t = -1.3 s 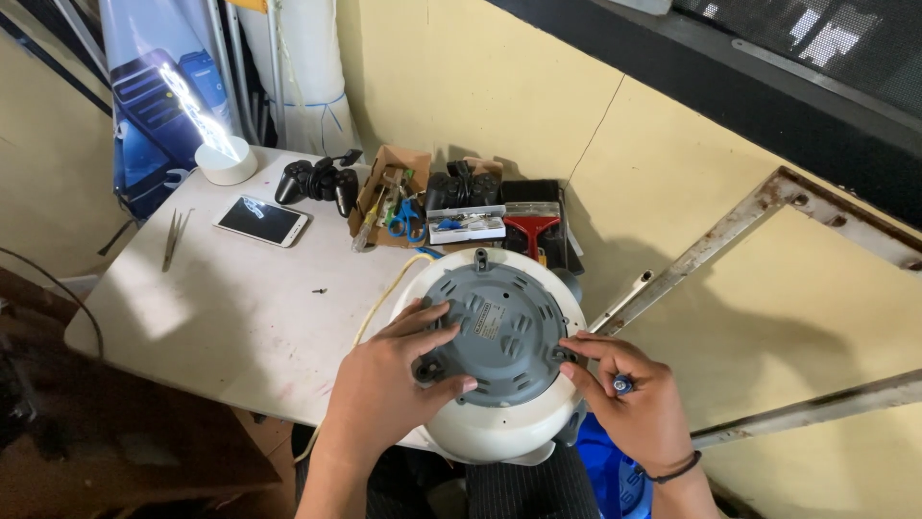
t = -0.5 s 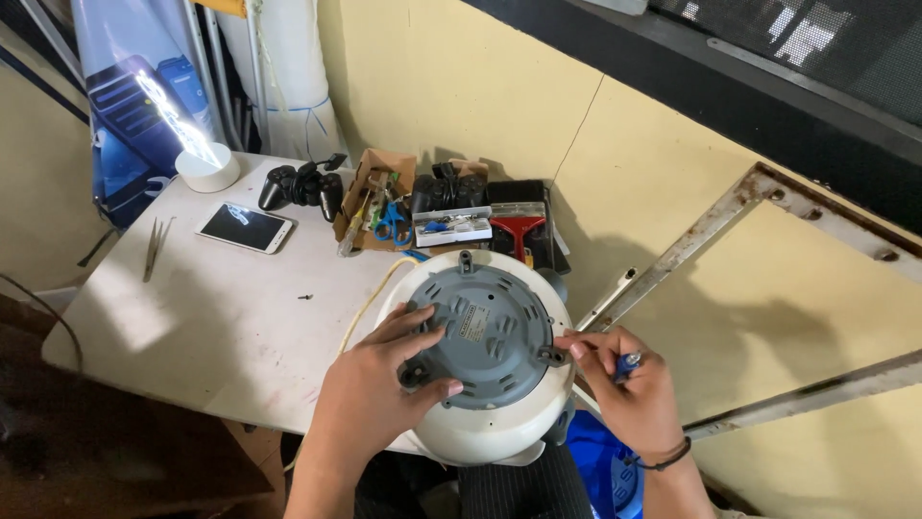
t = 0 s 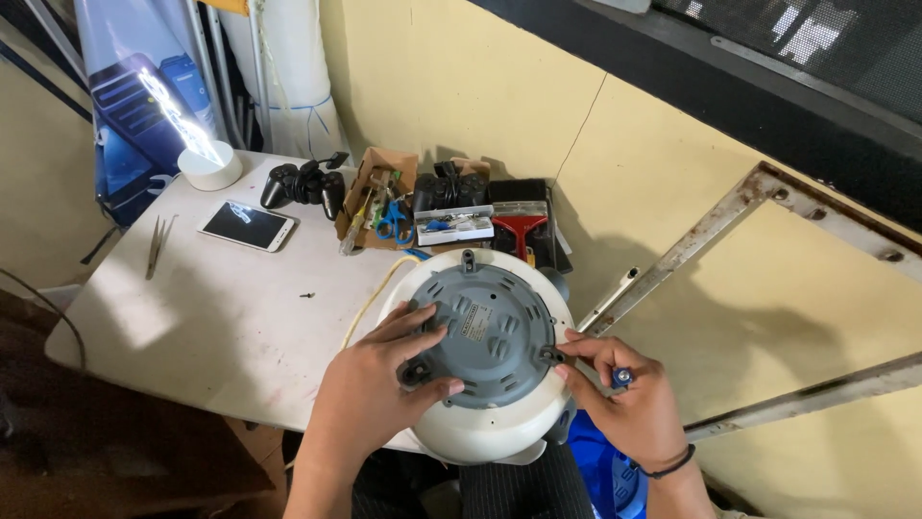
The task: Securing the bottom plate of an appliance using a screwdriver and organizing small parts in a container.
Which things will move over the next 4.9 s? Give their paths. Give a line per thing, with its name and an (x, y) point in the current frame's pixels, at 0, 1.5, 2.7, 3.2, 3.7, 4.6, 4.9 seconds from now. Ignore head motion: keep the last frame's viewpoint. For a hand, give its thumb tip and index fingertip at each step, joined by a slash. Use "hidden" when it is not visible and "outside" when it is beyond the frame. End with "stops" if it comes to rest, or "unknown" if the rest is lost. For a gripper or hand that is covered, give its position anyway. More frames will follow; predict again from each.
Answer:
blue-handled screwdriver: (619, 378) (613, 369) (276, 283) (381, 218) (520, 412) (499, 421) (490, 450)
round white appliance with gray bottom plate: (480, 350) (473, 354) (426, 334) (454, 347) (470, 345) (457, 344) (455, 346)
left hand: (459, 386)/(445, 330) (455, 384)/(447, 331) (444, 359)/(454, 338) (447, 378)/(440, 321) (447, 377)/(443, 329) (437, 368)/(443, 326) (438, 368)/(444, 327)
right hand: (566, 370)/(608, 390) (561, 366)/(610, 385) (296, 284)/(299, 284) (363, 276)/(386, 235) (458, 410)/(504, 417) (440, 410)/(483, 420) (456, 414)/(493, 435)

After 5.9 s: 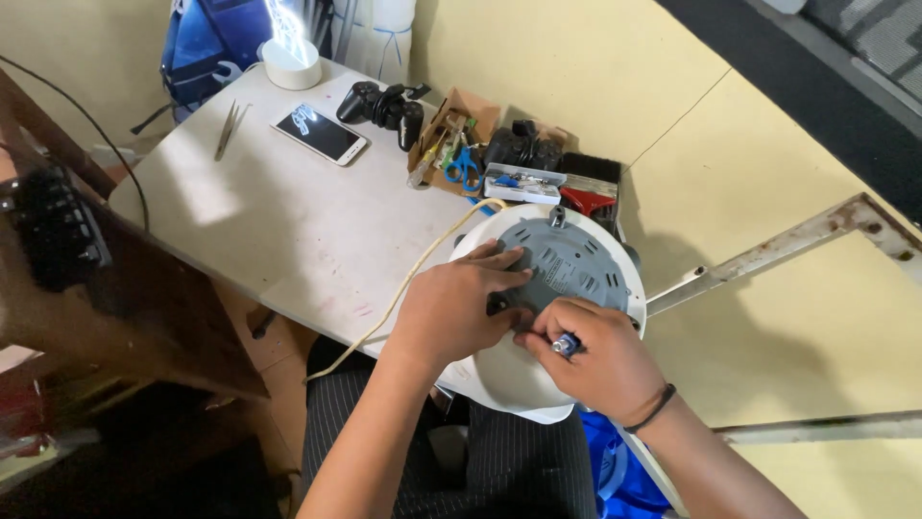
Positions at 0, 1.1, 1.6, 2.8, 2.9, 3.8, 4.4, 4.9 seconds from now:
blue-handled screwdriver: (566, 345) (618, 260) (563, 303) (559, 308) stops
round white appliance with gray bottom plate: (545, 306) (556, 311) (563, 308) (563, 301) (563, 300) (558, 308) stops
right hand: (524, 334)/(566, 350) (627, 266)/(607, 243) (557, 308)/(543, 301) (541, 321)/(544, 284) (538, 325)/(548, 282) (540, 327)/(547, 295) stops

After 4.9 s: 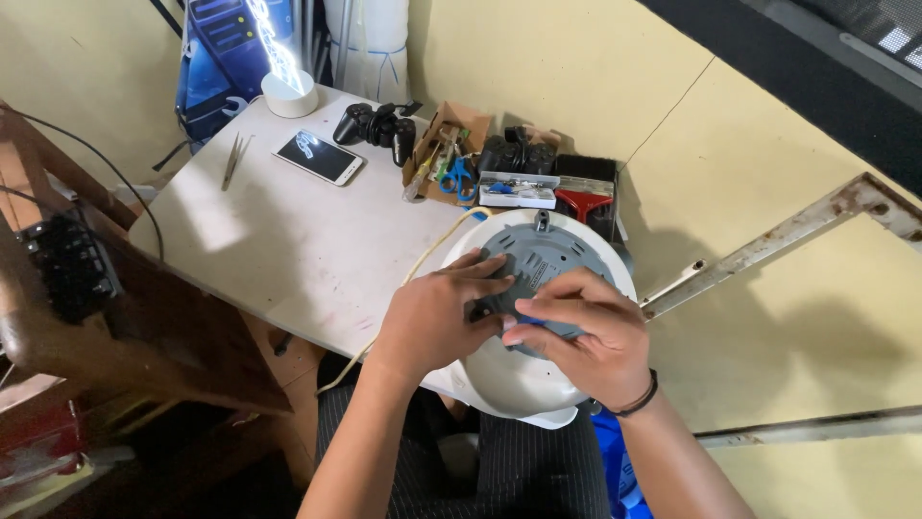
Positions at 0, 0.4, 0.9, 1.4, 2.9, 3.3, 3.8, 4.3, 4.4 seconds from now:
right hand: (510, 328)/(516, 301) (513, 330)/(522, 297) (516, 332)/(520, 301) (513, 333)/(520, 301) (512, 343)/(523, 315) (511, 347)/(514, 319) (510, 347)/(513, 317) (534, 324)/(529, 289) (524, 331)/(528, 295)

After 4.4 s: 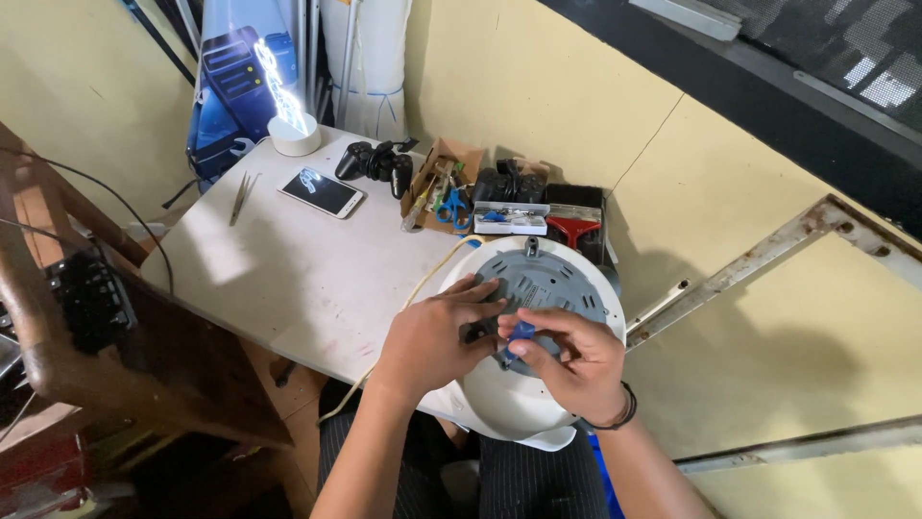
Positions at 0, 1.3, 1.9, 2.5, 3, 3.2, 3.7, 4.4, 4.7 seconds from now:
blue-handled screwdriver: (519, 337) (524, 344) (528, 346) (521, 347) (511, 342) (515, 339) (512, 354) (512, 358) (527, 336)
right hand: (513, 346)/(516, 313) (506, 367)/(529, 330) (509, 368)/(532, 331) (501, 364)/(515, 335) (502, 350)/(507, 324) (504, 348)/(508, 322) (507, 361)/(503, 332) (493, 364)/(512, 342) (509, 342)/(531, 317)

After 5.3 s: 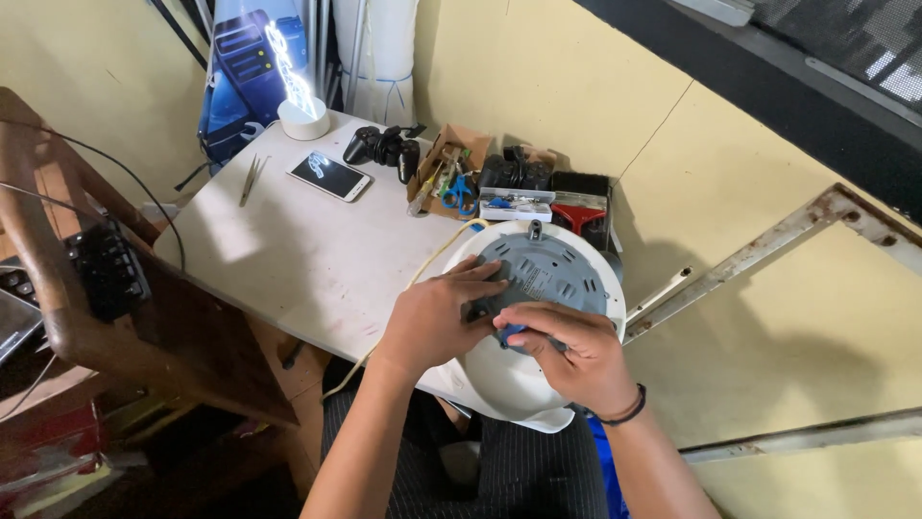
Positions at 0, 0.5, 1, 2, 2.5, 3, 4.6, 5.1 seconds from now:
blue-handled screwdriver: (510, 333) (507, 325) (530, 318) (505, 332) (532, 315) (690, 317) hidden hidden
left hand: (492, 324)/(508, 286) (495, 319)/(492, 257) (484, 282)/(492, 263) (513, 286)/(511, 266) (514, 285)/(512, 266) (459, 278)/(446, 244) unknown
right hand: (511, 332)/(500, 310) (491, 334)/(502, 309) (520, 327)/(526, 297) (518, 330)/(500, 317) (521, 323)/(542, 293) (693, 275)/(682, 262) (535, 219)/(538, 191) (535, 214)/(534, 191)

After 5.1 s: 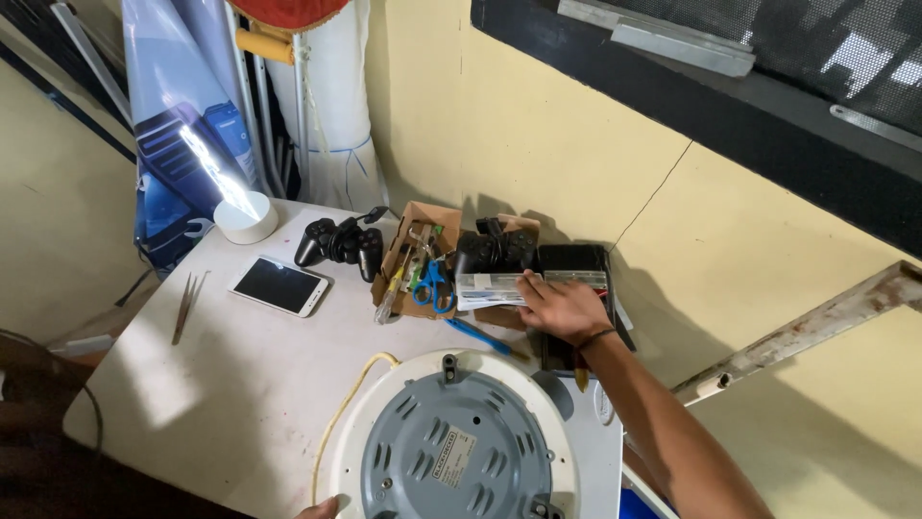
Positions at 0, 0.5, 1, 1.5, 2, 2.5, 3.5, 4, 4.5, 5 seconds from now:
blue-handled screwdriver: hidden hidden hidden hidden (543, 448) (534, 420) (548, 436) (537, 419) (533, 417) (532, 413)
clear-lidded plastic bit case: (501, 291) (496, 275) (435, 486) (443, 512) (439, 501) (438, 497) (446, 511) (445, 506) (453, 491) (458, 485)
right hand: (523, 306)/(518, 281) (527, 295)/(532, 262) (504, 489)/(483, 442) outside/(478, 471) (495, 467)/(474, 440) (489, 431)/(473, 411) (503, 432)/(488, 418) (491, 415)/(478, 406) stops

